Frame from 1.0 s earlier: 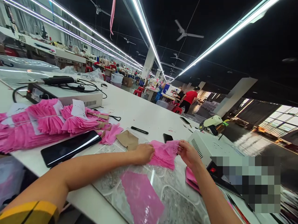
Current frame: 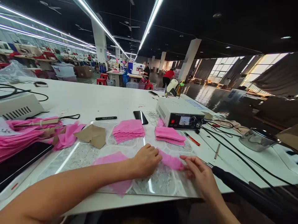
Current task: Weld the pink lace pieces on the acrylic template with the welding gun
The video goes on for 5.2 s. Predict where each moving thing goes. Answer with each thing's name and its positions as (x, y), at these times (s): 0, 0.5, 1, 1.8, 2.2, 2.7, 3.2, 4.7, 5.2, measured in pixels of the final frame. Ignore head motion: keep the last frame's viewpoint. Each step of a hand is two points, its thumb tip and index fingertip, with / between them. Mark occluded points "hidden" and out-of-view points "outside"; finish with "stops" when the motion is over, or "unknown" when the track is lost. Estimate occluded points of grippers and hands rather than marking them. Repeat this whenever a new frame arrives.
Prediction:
pink lace piece: (169, 161) (169, 169) (172, 170) (158, 170) (168, 170) (168, 170) (168, 170) (168, 170) hidden
pink fabric panel: hidden hidden hidden hidden hidden (167, 133) (166, 132) (166, 161) (167, 168)
left hand: (156, 160)/(156, 162) (157, 174)/(155, 176) (160, 179)/(156, 177) (137, 172)/(139, 156) (148, 136)/(150, 137) (161, 137)/(162, 137) (161, 133)/(161, 135) (156, 163)/(156, 169) (157, 172)/(156, 179)
right hand: (185, 157)/(184, 161) (188, 174)/(186, 176) (190, 177)/(189, 181) (164, 177)/(156, 169) (173, 137)/(169, 137) (170, 136)/(167, 137) (172, 133)/(169, 134) (179, 170)/(172, 170) (180, 180)/(173, 180)

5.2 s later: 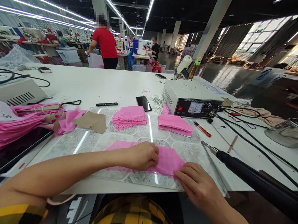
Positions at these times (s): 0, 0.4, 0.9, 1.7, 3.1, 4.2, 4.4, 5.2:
pink fabric panel: (167, 161) (167, 161) (166, 161) (165, 160) (163, 158) (174, 163) (176, 163) (171, 163)
left hand: (155, 163)/(153, 171) (155, 163)/(152, 172) (154, 163)/(153, 172) (154, 163)/(153, 171) (153, 164)/(152, 171) (161, 168)/(164, 173) (171, 174)/(172, 176) (172, 165)/(169, 162)
right hand: (181, 175)/(173, 174) (182, 174)/(174, 175) (180, 174)/(174, 174) (170, 172)/(167, 176) (166, 166)/(170, 178) (199, 171)/(195, 174) (198, 172)/(197, 177) (173, 155)/(179, 166)

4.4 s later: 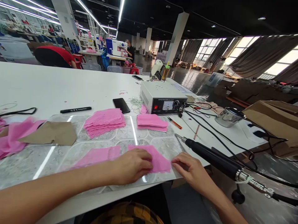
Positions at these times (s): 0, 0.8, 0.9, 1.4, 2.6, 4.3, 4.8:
pink fabric panel: (156, 159) (149, 162) (143, 161) (93, 170) (95, 167) (97, 174) (97, 174)
pink fabric panel: hidden (151, 167) (151, 167) (151, 167) (151, 167) (149, 161) (148, 161)
left hand: (151, 171)/(153, 173) (151, 162)/(148, 160) (145, 153)/(141, 159) (92, 151)/(87, 156) (85, 168)/(91, 165) (132, 152)/(132, 153) (130, 149)/(130, 153)
right hand: (174, 163)/(173, 168) (150, 153)/(156, 162) (146, 152)/(152, 160) (133, 148)/(132, 151) (131, 142)/(130, 147) (169, 173)/(164, 166) unknown

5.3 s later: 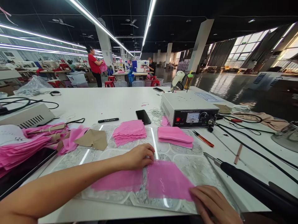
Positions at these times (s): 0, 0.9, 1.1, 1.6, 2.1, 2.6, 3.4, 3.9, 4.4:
pink fabric panel: (168, 180) (175, 181) stops
black welding gun: (251, 185) (251, 185) (251, 185) (251, 185) (251, 185) (251, 185) (251, 185) (295, 202) outside
left hand: (151, 163)/(152, 166) (158, 179)/(174, 177) (170, 189)/(187, 185) (181, 186)/(197, 179) (185, 188)/(204, 186) (185, 189)/(202, 188) (185, 188)/(199, 186) (184, 188)/(198, 185) (183, 188)/(196, 187)
right hand: (198, 201)/(191, 191) (207, 199)/(198, 191) (208, 207)/(198, 198) (211, 197)/(201, 188) (213, 194)/(204, 188) (212, 194)/(205, 188) (237, 197)/(242, 188) (271, 185)/(283, 180) outside

